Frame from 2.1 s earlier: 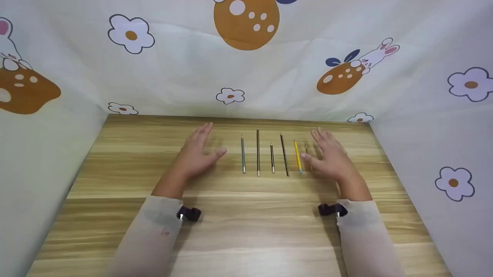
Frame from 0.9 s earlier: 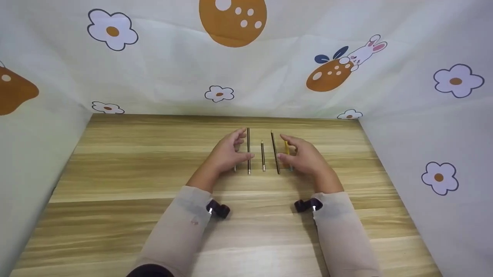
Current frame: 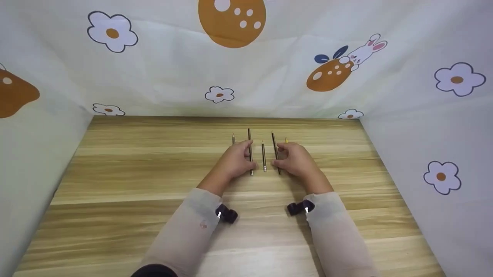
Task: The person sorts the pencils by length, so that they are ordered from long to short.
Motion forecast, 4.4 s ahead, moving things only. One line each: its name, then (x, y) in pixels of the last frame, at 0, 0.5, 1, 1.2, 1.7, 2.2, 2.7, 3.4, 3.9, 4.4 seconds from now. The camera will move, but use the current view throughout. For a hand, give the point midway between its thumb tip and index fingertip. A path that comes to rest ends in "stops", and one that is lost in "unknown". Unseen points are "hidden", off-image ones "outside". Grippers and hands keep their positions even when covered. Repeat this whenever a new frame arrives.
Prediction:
long black pencil with eraser: (250, 152) (250, 152) (252, 151) (253, 150) (253, 140) (240, 134) (215, 131) (166, 135) (144, 141) (147, 147)
long black pencil without eraser: (277, 152) (277, 152) (275, 151) (276, 151) (277, 142) (267, 137) (243, 138) (204, 139) (177, 141) (173, 145)
left hand: (252, 154) (250, 157) (249, 157) (250, 156) (249, 150) (236, 144) (211, 142) (163, 144) (141, 149) (144, 154)
right hand: (270, 155) (272, 156) (273, 156) (273, 156) (275, 150) (267, 146) (242, 144) (203, 145) (176, 148) (171, 152)

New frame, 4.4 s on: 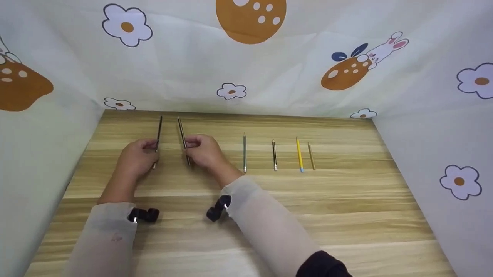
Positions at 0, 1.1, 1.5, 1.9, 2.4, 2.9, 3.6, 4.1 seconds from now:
long black pencil without eraser: (184, 142) (171, 144) stops
left hand: (154, 150) (155, 151) (155, 151) (155, 151) (155, 150) (155, 150) (191, 139) (222, 142)
right hand: (182, 148) (175, 148) (174, 148) (175, 149) (173, 151) (171, 151) (213, 141) (258, 140)

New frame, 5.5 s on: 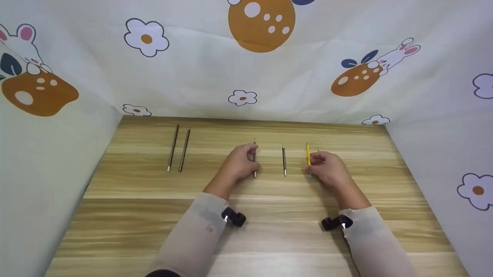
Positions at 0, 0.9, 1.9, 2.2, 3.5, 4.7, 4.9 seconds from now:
gray-green pencil: (255, 158) (256, 156) (257, 155) (257, 153) (224, 143) (191, 148) (193, 151)
yellow pencil with blue eraser: (309, 159) (307, 158) (308, 157) (309, 154) (265, 141) (216, 142) (219, 145)
left hand: (256, 159) (252, 160) (253, 160) (253, 159) (220, 147) (188, 151) (190, 152)
right hand: (305, 164) (305, 167) (309, 164) (309, 162) (266, 149) (216, 150) (218, 151)

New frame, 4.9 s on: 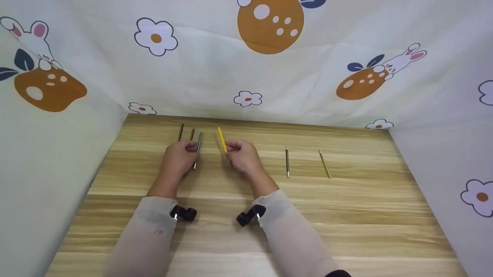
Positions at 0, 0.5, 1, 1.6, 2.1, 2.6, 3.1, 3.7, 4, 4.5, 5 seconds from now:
yellow pencil with blue eraser: (223, 145) (223, 148) (218, 150) (211, 151) (209, 153) stops
left hand: (194, 151) (195, 152) (195, 152) (193, 146) (192, 146) (192, 147) (205, 145) (245, 150) (264, 154) (289, 162) (288, 166)
right hand: (222, 151) (222, 154) (217, 155) (210, 156) (210, 157) (208, 159) (223, 153) (280, 144) (302, 147) (333, 155) (328, 164)

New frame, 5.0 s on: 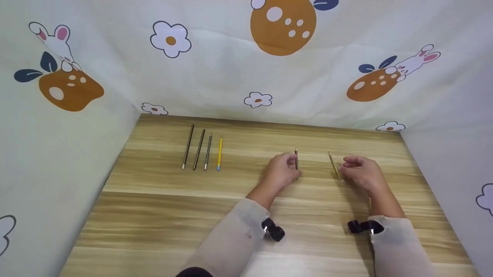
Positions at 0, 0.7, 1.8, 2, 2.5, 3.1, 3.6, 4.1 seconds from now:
short black pencil with eraser: (297, 162) (297, 164) (299, 158) (297, 156) (274, 146) (247, 143) (232, 145) (229, 149)
short natural wood pencil: (334, 165) (332, 165) (338, 157) (334, 154) (304, 144) (264, 141) (248, 144) (249, 151)
left hand: (297, 167) (293, 170) (293, 167) (291, 165) (270, 155) (243, 151) (228, 151) (225, 153)
right hand: (338, 166) (333, 174) (337, 167) (333, 164) (304, 154) (263, 151) (248, 155) (249, 157)

